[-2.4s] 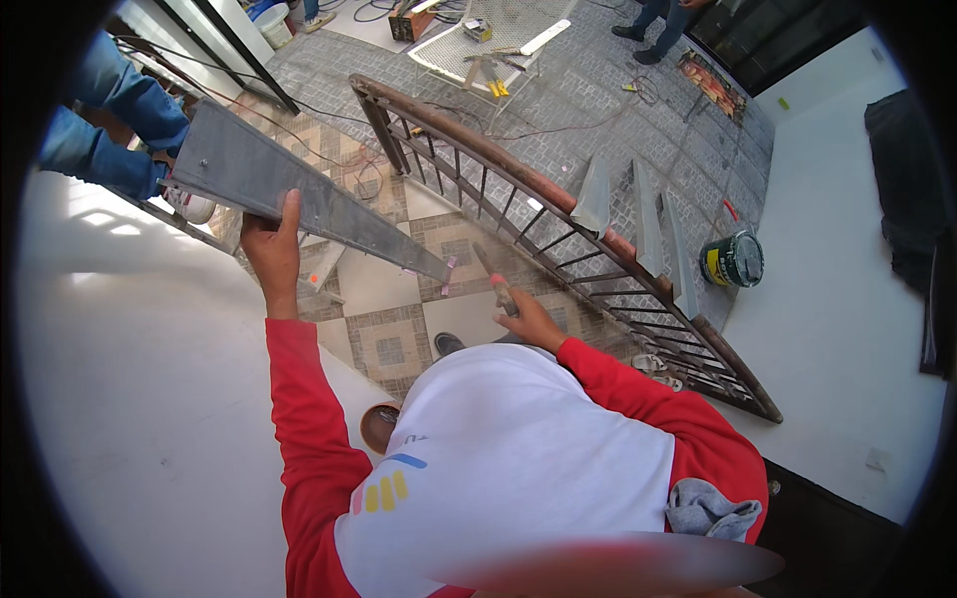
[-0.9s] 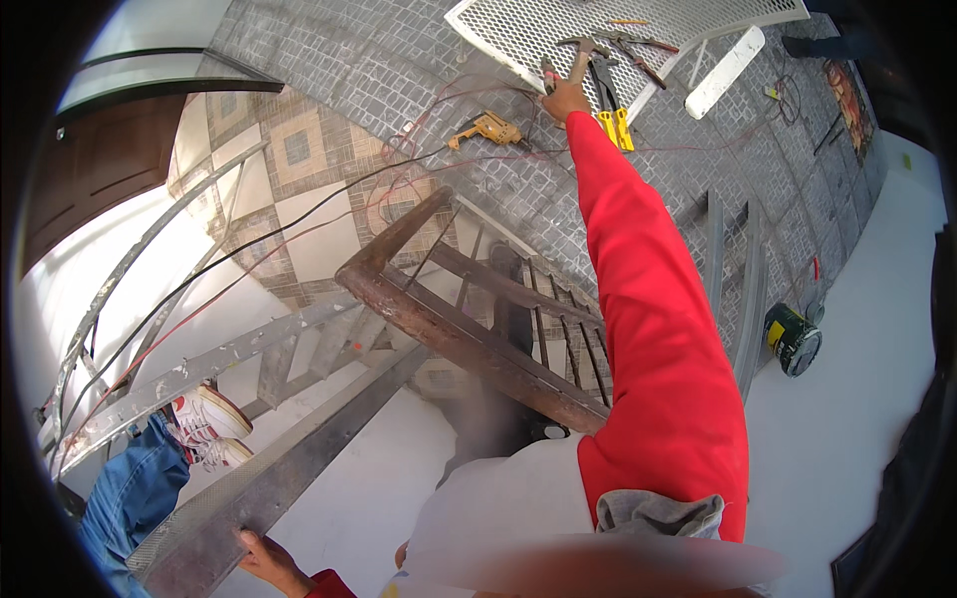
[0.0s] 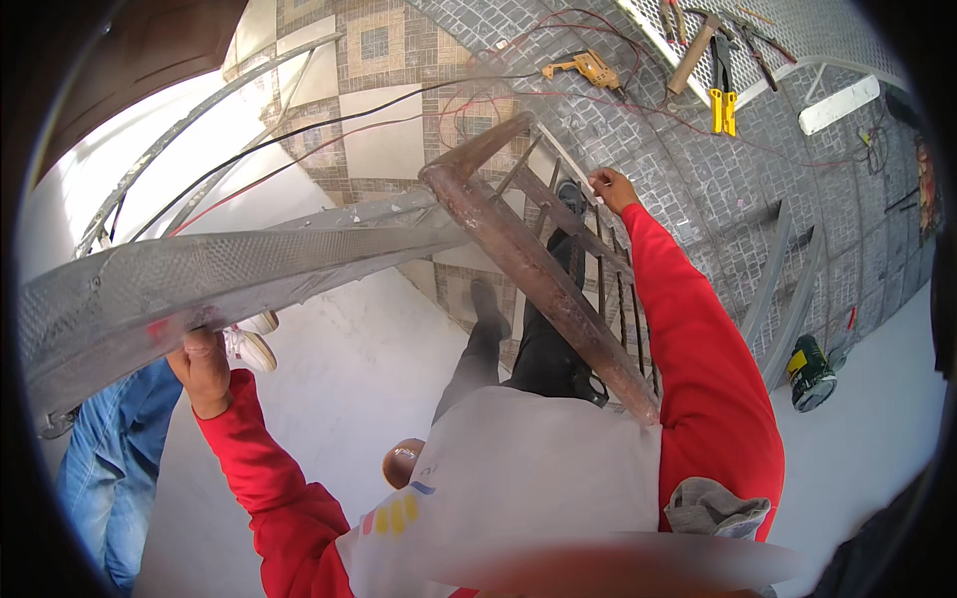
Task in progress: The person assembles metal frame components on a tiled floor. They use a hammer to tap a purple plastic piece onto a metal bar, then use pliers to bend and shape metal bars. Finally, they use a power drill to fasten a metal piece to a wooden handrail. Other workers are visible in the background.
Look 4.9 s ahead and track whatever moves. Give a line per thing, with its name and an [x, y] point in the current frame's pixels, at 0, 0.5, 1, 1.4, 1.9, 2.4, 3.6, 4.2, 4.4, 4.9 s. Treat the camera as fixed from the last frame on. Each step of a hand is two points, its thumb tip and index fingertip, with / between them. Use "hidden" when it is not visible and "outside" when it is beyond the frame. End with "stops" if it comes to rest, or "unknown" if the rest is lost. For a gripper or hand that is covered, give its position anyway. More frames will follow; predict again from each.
long gray metal channel with red mark: [232, 284] [430, 385] [583, 430] [571, 395] [600, 560] [651, 502] [663, 511] stops
left hand: [185, 337]/[185, 290] [465, 272]/[513, 158] [618, 345]/[652, 253] [599, 325]/[563, 249] [660, 494]/[671, 480] [692, 454]/[705, 429] [525, 350]/[484, 302] [495, 69]/[490, 50] [485, 83]/[478, 67] [551, 64]/[539, 61]
right hand: [589, 181]/[590, 178] [579, 272]/[584, 250] [567, 315]/[611, 277] [555, 373]/[584, 358] [548, 436]/[566, 429] [583, 479]/[603, 473] [533, 583]/[542, 588] [541, 307]/[579, 269] [546, 326]/[574, 281] [542, 310]/[572, 280]

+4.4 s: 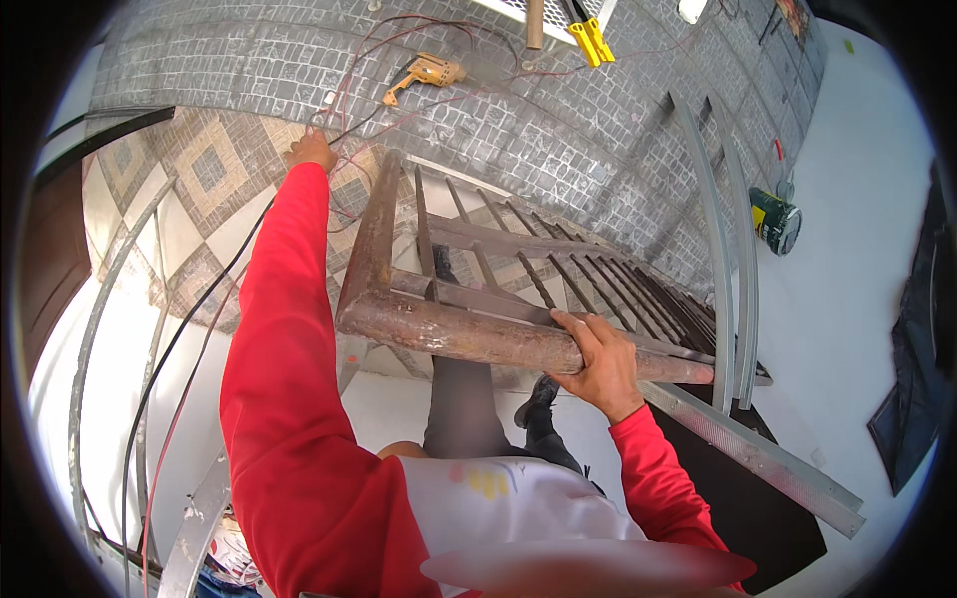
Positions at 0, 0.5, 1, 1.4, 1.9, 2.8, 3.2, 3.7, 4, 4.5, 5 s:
yellow corded power drill: [428, 72] [444, 62] [405, 152] [581, 323] hidden outside outside outside outside outside outside
left hand: [333, 148]/[318, 135] [395, 88]/[379, 92] [631, 111]/[478, 51] unknown
right hand: [554, 368]/[558, 311] [542, 357]/[554, 310] [553, 319]/[558, 270] [699, 335]/[529, 239] unknown

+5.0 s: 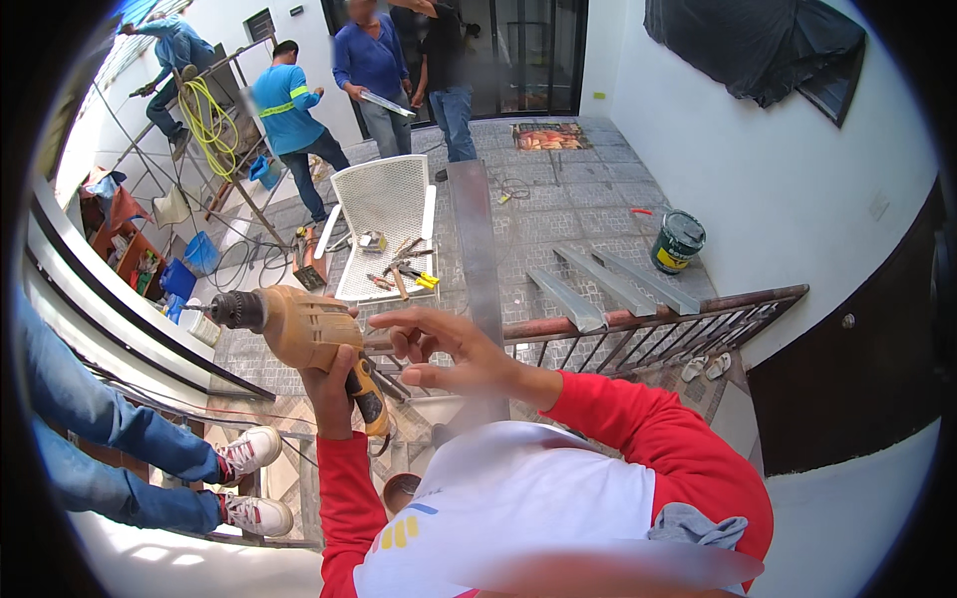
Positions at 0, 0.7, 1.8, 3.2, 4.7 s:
long gray metal channel with red mark: [480, 269] [480, 269] [480, 269] [482, 256] [476, 248]
yellow corded power drill: [307, 330] [431, 298] [600, 344] [530, 343] [504, 326]
left hand: [346, 345]/[314, 307] [460, 351]/[445, 302] [390, 194]/[355, 176] [483, 215]/[481, 212] [477, 220]/[482, 215]
right hand: [402, 391]/[371, 326] [442, 375]/[424, 356] [582, 393]/[568, 375] [523, 385]/[539, 363] [492, 366]/[521, 341]

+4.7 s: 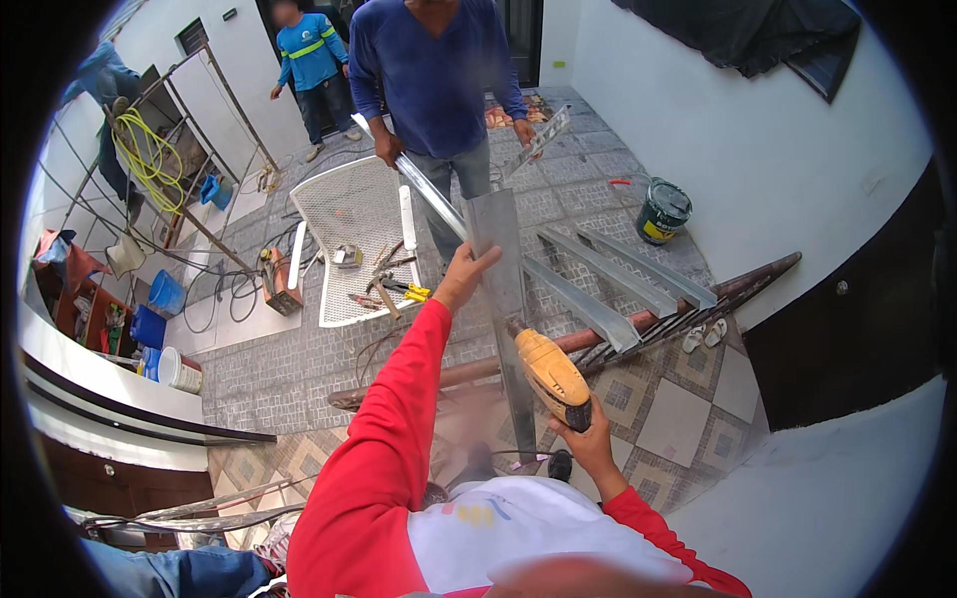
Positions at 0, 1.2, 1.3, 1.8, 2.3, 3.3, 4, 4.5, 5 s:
yellow corded power drill: [552, 374] [533, 395] [532, 390] [536, 381] [535, 381] [517, 384] [530, 387] stops
left hand: [497, 249]/[497, 239] [491, 226]/[512, 219] [492, 227]/[512, 218] [492, 229]/[512, 219] [491, 230]/[505, 222] [488, 235]/[498, 228] stops
right hand: [549, 422]/[573, 387] [521, 441]/[552, 414] [519, 436]/[552, 408] [521, 430]/[553, 402] [522, 429]/[555, 398] [507, 432]/[545, 394] [515, 435]/[551, 406] stops

